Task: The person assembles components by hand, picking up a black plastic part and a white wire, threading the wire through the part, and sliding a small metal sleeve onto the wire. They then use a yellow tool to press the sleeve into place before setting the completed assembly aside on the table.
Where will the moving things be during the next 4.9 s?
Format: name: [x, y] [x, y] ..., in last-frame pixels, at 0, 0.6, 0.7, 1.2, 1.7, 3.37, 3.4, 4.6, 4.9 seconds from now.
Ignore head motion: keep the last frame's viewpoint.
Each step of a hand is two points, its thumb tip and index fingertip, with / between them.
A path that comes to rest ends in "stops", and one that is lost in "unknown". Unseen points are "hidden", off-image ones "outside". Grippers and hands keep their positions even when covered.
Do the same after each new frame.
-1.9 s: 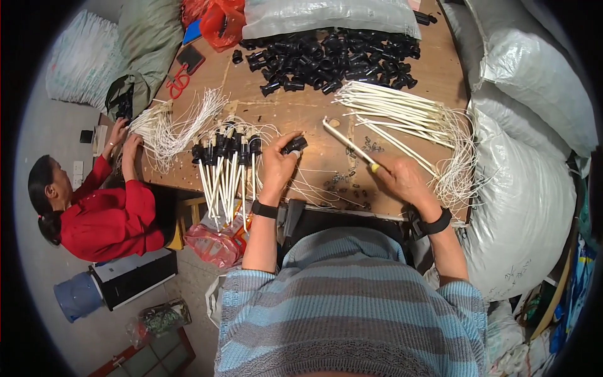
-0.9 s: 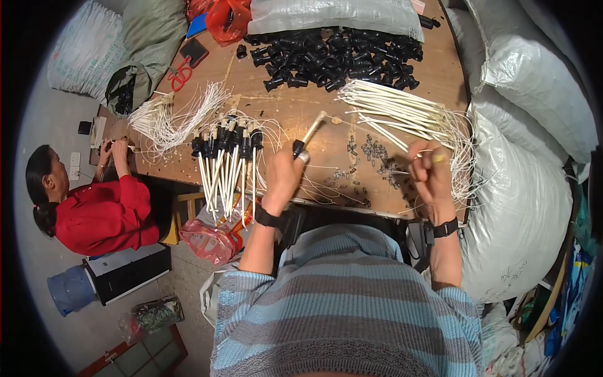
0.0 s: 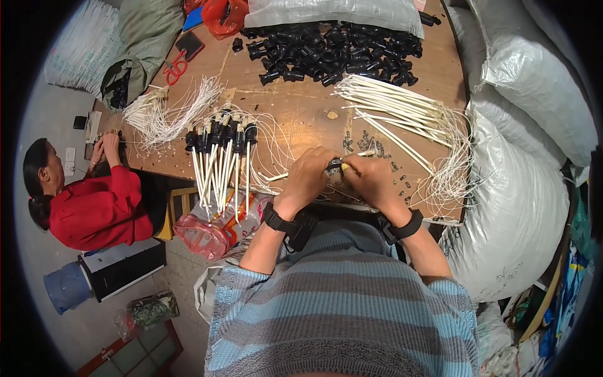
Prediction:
black plastic socket: [334, 165] [329, 168] [333, 170] [341, 184] [349, 191] [349, 160] [349, 161] [301, 153] [292, 150]
white sleeved wire: [325, 166] [329, 169] [333, 170] [333, 186] [338, 196] [339, 161] [339, 161] [297, 155] [288, 155]
left hand: [319, 171]/[335, 156] [326, 169]/[333, 158] [327, 170]/[332, 158] [311, 167]/[319, 156] [315, 175]/[325, 163] [328, 161]/[336, 156] [328, 161]/[336, 155] [301, 159]/[300, 145] [280, 141]/[268, 121]
right hand: [349, 168]/[346, 162] [349, 174]/[348, 170] [349, 173]/[350, 171] [351, 181]/[350, 177] [357, 183]/[357, 181] [357, 174]/[356, 166] [361, 171]/[360, 163] [364, 157]/[365, 143] [339, 194]/[335, 178]

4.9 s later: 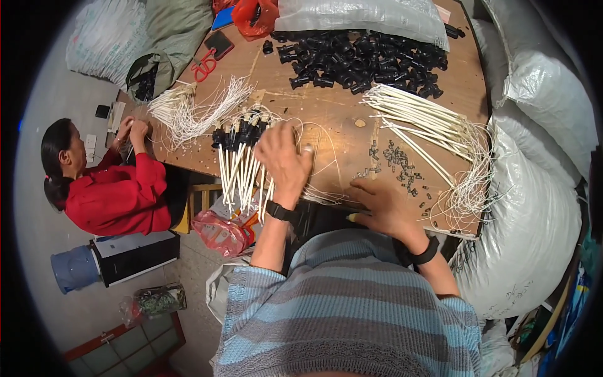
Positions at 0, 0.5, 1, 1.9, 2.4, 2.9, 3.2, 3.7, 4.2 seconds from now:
black plastic socket: [319, 155] [304, 150] [290, 144] stops
white sleeved wire: [315, 160] [300, 160] [285, 159] stops
black plastic socket: hidden [326, 92] [334, 133] [340, 143] [335, 141] [350, 159] [347, 162] [352, 163] [362, 170]
white sleeved wire: [416, 149] [406, 146] [371, 139] [369, 156] [377, 158] [382, 166] [345, 164] [350, 167] [353, 172]
left hand: [307, 146]/[295, 125] [322, 100]/[326, 82] [327, 139]/[335, 122] [326, 151]/[333, 142] [331, 146]/[341, 140] [349, 159]/[354, 150] [348, 168]/[347, 157] [363, 169]/[363, 164] [349, 174]/[364, 163]
right hand: [362, 202]/[359, 186] [429, 166]/[432, 160] [405, 168]/[402, 159] [408, 180]/[400, 168] [409, 186]/[405, 173] [419, 174]/[418, 154] [414, 172]/[413, 168] [376, 186]/[381, 182] [385, 178]/[384, 174]

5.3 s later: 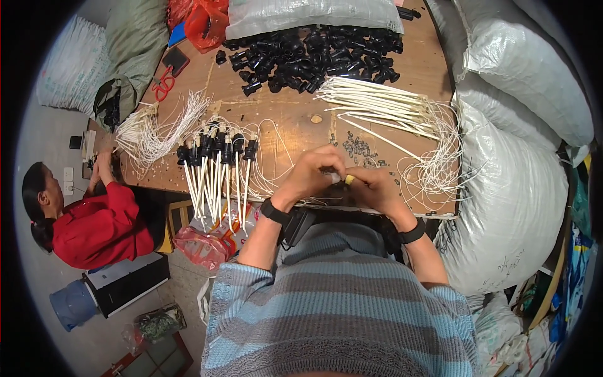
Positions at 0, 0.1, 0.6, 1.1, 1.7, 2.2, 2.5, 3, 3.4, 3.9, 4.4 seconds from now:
black plastic socket: [337, 188] [345, 181] [346, 176] [341, 175] [330, 161] [341, 156] [331, 165] [347, 177] [255, 153] [261, 149] [219, 144]
white sleeved wire: [331, 190] [335, 188] [334, 184] [335, 171] [326, 166] [330, 157] [323, 168] [326, 179] [250, 161] [256, 159] [220, 160]
left hand: [335, 172]/[342, 169] [335, 160]/[343, 156] [301, 146]/[304, 130] [333, 159]/[337, 151] [333, 161]/[336, 155] [327, 156]/[331, 147] [328, 171]/[338, 156] [337, 180]/[342, 171] [256, 156]/[251, 145] [261, 157]/[257, 144] [228, 149]/[214, 132]
right hand: [349, 181]/[343, 173] [354, 178]/[349, 171] [356, 170]/[352, 167] [352, 163]/[350, 163] [350, 166]/[347, 161] [352, 166]/[353, 158] [353, 177]/[345, 162] [345, 185]/[349, 176] [386, 138]/[386, 133] [337, 201]/[333, 196] [324, 208]/[322, 198]

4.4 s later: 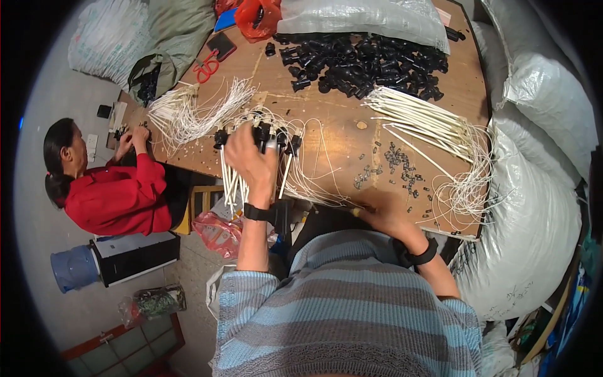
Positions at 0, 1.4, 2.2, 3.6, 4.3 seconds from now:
black plastic socket: hidden [354, 147] [347, 151] [368, 184] [382, 183]
white sleeved wire: [420, 153] [376, 162] [346, 156] [363, 184] [371, 188]
left hand: [270, 142]/[259, 123] [342, 154]/[353, 142] [350, 163]/[351, 153] [358, 180]/[372, 170] [362, 166]/[371, 161]
right hand: [357, 214]/[356, 205] [403, 189]/[399, 179] [432, 175]/[437, 181] [378, 189]/[378, 180] [393, 178]/[390, 174]

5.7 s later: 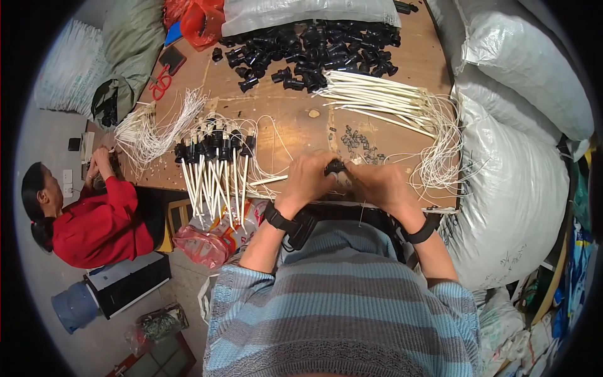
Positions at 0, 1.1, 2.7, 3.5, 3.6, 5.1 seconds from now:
black plastic socket: [334, 167] [229, 147] hidden hidden hidden hidden
white sleeved wire: [323, 170] [228, 159] hidden hidden hidden hidden
black plastic socket: hidden hidden [298, 132] [298, 146] [298, 146] [331, 176]
white sleeved wire: hidden hidden [328, 142] [291, 152] [292, 153] [325, 176]
left hand: [329, 173]/[338, 160] [234, 155]/[218, 140] [291, 139]/[305, 126] [299, 157]/[299, 145] [304, 155]/[304, 146] [324, 169]/[332, 162]
right hand: [356, 181]/[350, 169] [344, 152]/[341, 143] [367, 163]/[357, 152] [408, 151]/[396, 142] [397, 157]/[386, 148] [340, 174]/[336, 165]

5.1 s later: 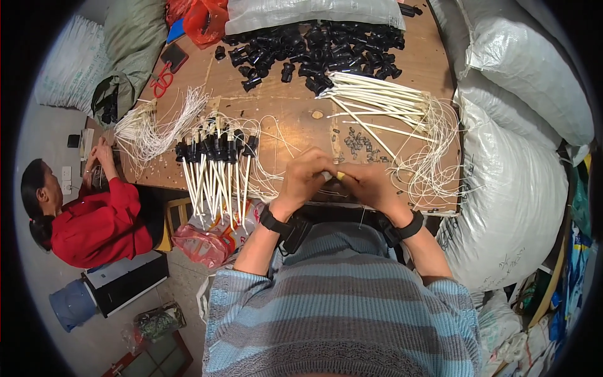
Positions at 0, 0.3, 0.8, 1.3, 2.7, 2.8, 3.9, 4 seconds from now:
black plastic socket: [332, 177] [348, 172] [352, 166] hidden [344, 166] [348, 168] [227, 146] hidden
white sleeved wire: [326, 177] [336, 176] [339, 171] [331, 171] [325, 170] [325, 171] [224, 161] hidden
left hand: [324, 170]/[332, 163] [328, 141]/[330, 131] [328, 143]/[333, 133] [341, 164]/[353, 157] [334, 172]/[342, 158] [335, 175]/[344, 164] [231, 151]/[224, 129] [287, 144]/[290, 121]
right hand: [341, 175]/[337, 167] [361, 166]/[359, 163] [363, 160]/[360, 156] [348, 162]/[344, 157] [347, 172]/[346, 161] [346, 176]/[352, 171] [358, 143]/[364, 141] [391, 148]/[396, 148]

